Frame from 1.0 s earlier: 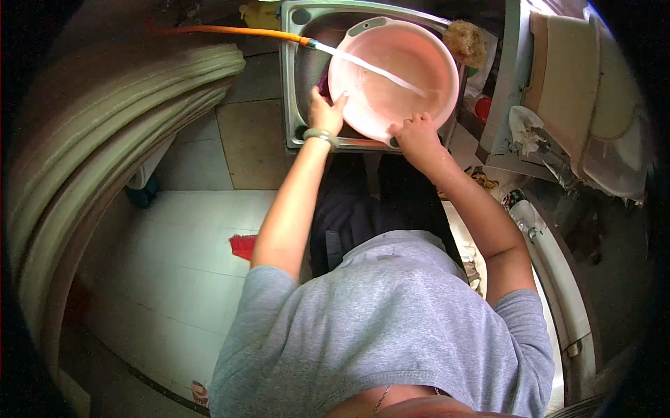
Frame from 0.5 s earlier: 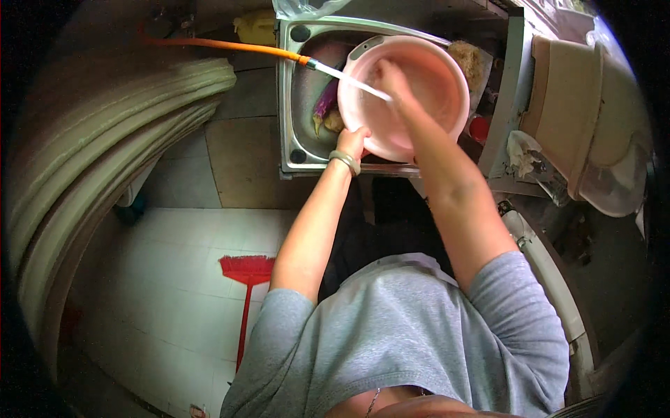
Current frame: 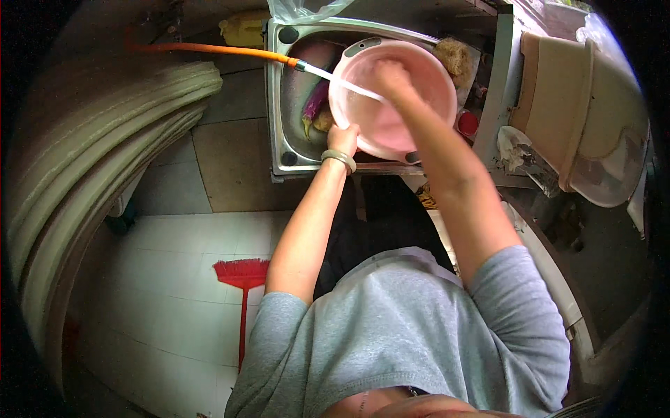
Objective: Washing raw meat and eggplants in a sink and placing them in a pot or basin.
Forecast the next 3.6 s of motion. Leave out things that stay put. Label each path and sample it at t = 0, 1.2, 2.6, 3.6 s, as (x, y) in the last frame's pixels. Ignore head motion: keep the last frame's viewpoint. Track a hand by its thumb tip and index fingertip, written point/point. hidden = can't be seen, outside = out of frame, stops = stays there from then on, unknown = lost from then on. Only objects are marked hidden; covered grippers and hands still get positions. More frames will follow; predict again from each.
pink plastic basin: (393, 99) (378, 102) stops
pale piece of raw meat: (325, 121) hidden hidden (365, 79)
left hand: (353, 128)/(353, 124) (339, 113)/(342, 111) (325, 122)/(316, 117) (314, 69)/(330, 58)
right hand: (373, 74)/(375, 70) (409, 162)/(407, 148) (368, 82)/(361, 82) (334, 76)/(328, 67)

